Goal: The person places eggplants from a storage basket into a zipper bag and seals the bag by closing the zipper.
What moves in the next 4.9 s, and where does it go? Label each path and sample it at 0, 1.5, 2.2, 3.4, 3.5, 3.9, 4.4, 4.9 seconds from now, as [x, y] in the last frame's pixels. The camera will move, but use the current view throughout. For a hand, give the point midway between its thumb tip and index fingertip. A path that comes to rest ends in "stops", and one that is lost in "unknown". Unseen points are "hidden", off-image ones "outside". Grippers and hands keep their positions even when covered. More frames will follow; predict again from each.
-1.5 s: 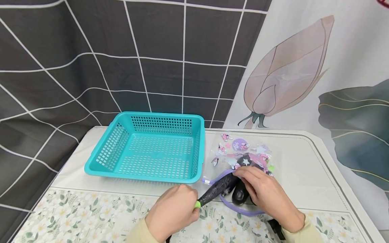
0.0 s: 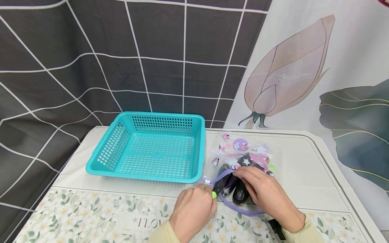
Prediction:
long dark eggplant with green stem: [222, 180] [226, 177] [227, 173] stops
left hand: [212, 200] [221, 197] [221, 192] [224, 191] [224, 192] [226, 193] [226, 194] [219, 187]

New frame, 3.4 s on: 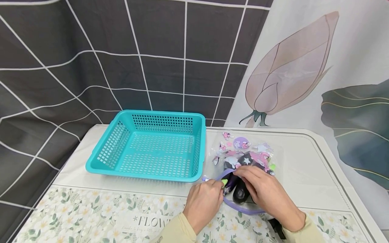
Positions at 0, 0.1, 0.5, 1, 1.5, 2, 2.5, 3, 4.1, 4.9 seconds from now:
left hand: [224, 190] [225, 191] [227, 192] [227, 193] [220, 186] [214, 182] [212, 184] [218, 183] [225, 186] [226, 189]
right hand: [241, 177] [241, 177] [242, 177] [243, 176] [246, 175] [252, 176] [251, 174] [244, 174] [229, 187] [228, 189]

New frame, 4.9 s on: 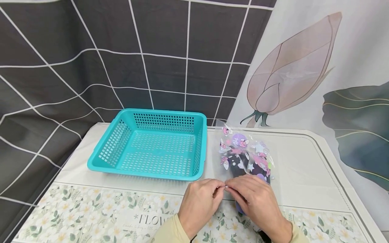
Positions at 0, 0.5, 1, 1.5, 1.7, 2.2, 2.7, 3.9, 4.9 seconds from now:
left hand: [227, 188] [226, 188] [225, 188] [224, 186] [224, 186] [224, 184] [223, 184] [221, 181] [220, 180]
right hand: [229, 188] [229, 188] [231, 187] [232, 186] [232, 185] [234, 184] [235, 183] [239, 180] [244, 178]

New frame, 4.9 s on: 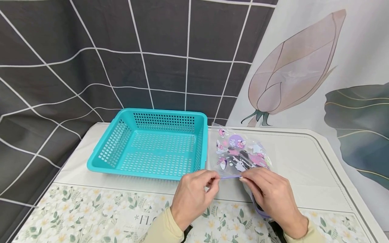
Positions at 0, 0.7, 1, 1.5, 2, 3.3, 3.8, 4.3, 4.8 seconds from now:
left hand: [221, 180] [221, 180] [221, 179] [220, 178] [218, 177] [217, 175] stops
right hand: [245, 179] [247, 178] [249, 177] [250, 176] [252, 176] [257, 173] [258, 172] [260, 172] [263, 171]

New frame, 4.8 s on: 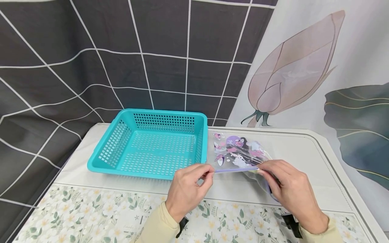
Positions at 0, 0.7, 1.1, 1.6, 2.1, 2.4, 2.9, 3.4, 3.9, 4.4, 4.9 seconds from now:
right hand: [262, 171] [265, 170] [266, 170] [268, 170] [270, 170] [271, 170] [271, 168] [275, 167] [276, 167] [277, 167] [280, 167]

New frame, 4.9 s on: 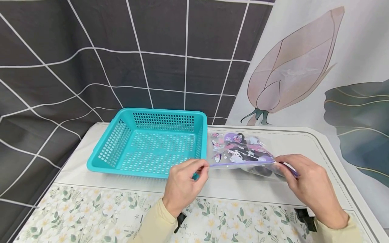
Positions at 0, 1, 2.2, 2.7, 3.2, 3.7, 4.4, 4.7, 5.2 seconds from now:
right hand: [280, 164] [286, 161] [291, 162] [295, 160] [299, 160] [305, 160] [306, 164] [305, 169] [298, 179]

